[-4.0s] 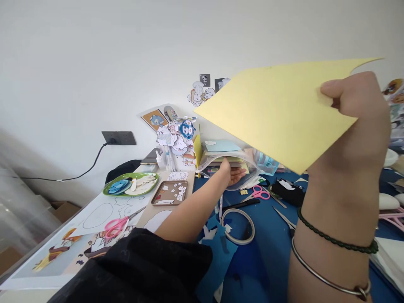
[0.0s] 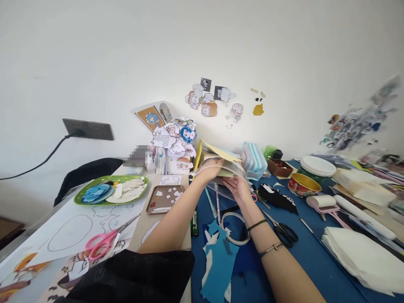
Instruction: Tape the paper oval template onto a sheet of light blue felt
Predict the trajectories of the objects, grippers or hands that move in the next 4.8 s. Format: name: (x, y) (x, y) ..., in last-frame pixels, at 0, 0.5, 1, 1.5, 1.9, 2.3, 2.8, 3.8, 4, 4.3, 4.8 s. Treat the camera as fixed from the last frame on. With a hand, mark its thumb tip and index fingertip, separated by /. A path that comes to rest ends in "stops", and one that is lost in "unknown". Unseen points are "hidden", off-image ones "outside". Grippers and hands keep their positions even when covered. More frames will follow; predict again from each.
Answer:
clear plastic bag of colored sheets: (220, 164) (217, 170) (223, 165) (218, 167) (214, 169) (213, 169) (214, 168) (206, 171) stops
yellow sheet with a cut corner: (221, 152) (221, 152) (221, 152) (221, 152) (221, 152) (221, 152) (221, 152) (221, 152) (219, 157) (221, 158) (222, 168)
pale yellow-green sheet: hidden hidden hidden (231, 176) (226, 179) (226, 182) (223, 182) (216, 186) (216, 186) (210, 184) (207, 182)
left hand: (226, 164)/(223, 161) (236, 175)/(235, 169) (237, 174)/(236, 171) (225, 180)/(228, 177) (219, 176)/(223, 178) (217, 180)/(220, 180) (216, 187)/(217, 189) (213, 202)/(216, 199) (220, 207)/(221, 199) (218, 189)/(222, 195) (218, 186)/(221, 187)
right hand: (232, 171)/(230, 175) (225, 168)/(223, 168) (227, 175)/(225, 172) (225, 182)/(224, 178) (224, 181)/(222, 180) (223, 189)/(223, 187) (223, 188)/(222, 186) (232, 183)/(240, 197) (235, 172)/(232, 174) (224, 172)/(219, 174) (224, 195)/(219, 195)

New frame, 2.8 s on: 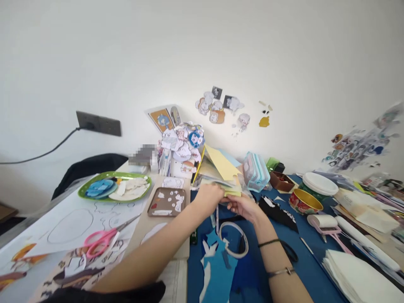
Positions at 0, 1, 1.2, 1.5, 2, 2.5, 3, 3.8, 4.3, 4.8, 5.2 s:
clear plastic bag of colored sheets: (218, 174) (210, 176) stops
yellow sheet with a cut corner: (222, 164) (222, 164) (223, 164) (225, 165) (226, 176) (226, 176) (224, 175) (225, 178) (226, 176) (234, 175) (234, 175)
pale yellow-green sheet: (226, 189) (219, 193) (219, 193) (213, 191) (210, 188) (209, 188) (207, 188) (207, 189) (213, 191) (211, 191) (215, 191)
left hand: (218, 194)/(220, 196) (214, 209)/(217, 206) (221, 215)/(223, 207) (221, 196)/(224, 203) (222, 193)/(224, 195) (221, 194)/(223, 198) (221, 198)/(220, 196) (216, 195)/(218, 194) (216, 197)/(218, 200) (219, 196)/(217, 201) (216, 195)/(208, 198)
right hand: (225, 195)/(224, 194) (236, 191)/(242, 207) (240, 181)/(236, 182) (228, 180)/(223, 181) (227, 203)/(221, 203) (225, 197)/(224, 187) (224, 195)/(222, 186) (233, 202)/(224, 192) (238, 197)/(230, 188) (229, 197)/(225, 186) (214, 206)/(215, 216)

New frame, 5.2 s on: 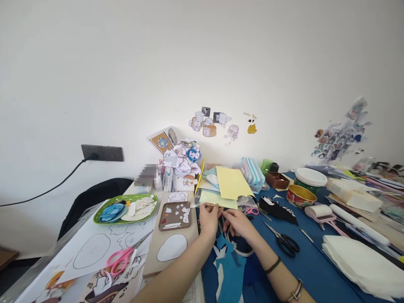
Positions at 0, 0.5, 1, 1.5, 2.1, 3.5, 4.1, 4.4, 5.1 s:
left hand: (219, 203)/(212, 207) (219, 205)/(219, 200) (232, 223)/(230, 206) (232, 228)/(226, 207) (236, 228)/(229, 206) (234, 230)/(227, 209) (235, 231)/(229, 210) (234, 230)/(228, 208) (237, 229)/(229, 204)
right hand: (219, 214)/(221, 223) (226, 200)/(225, 201) (228, 204)/(229, 201) stops

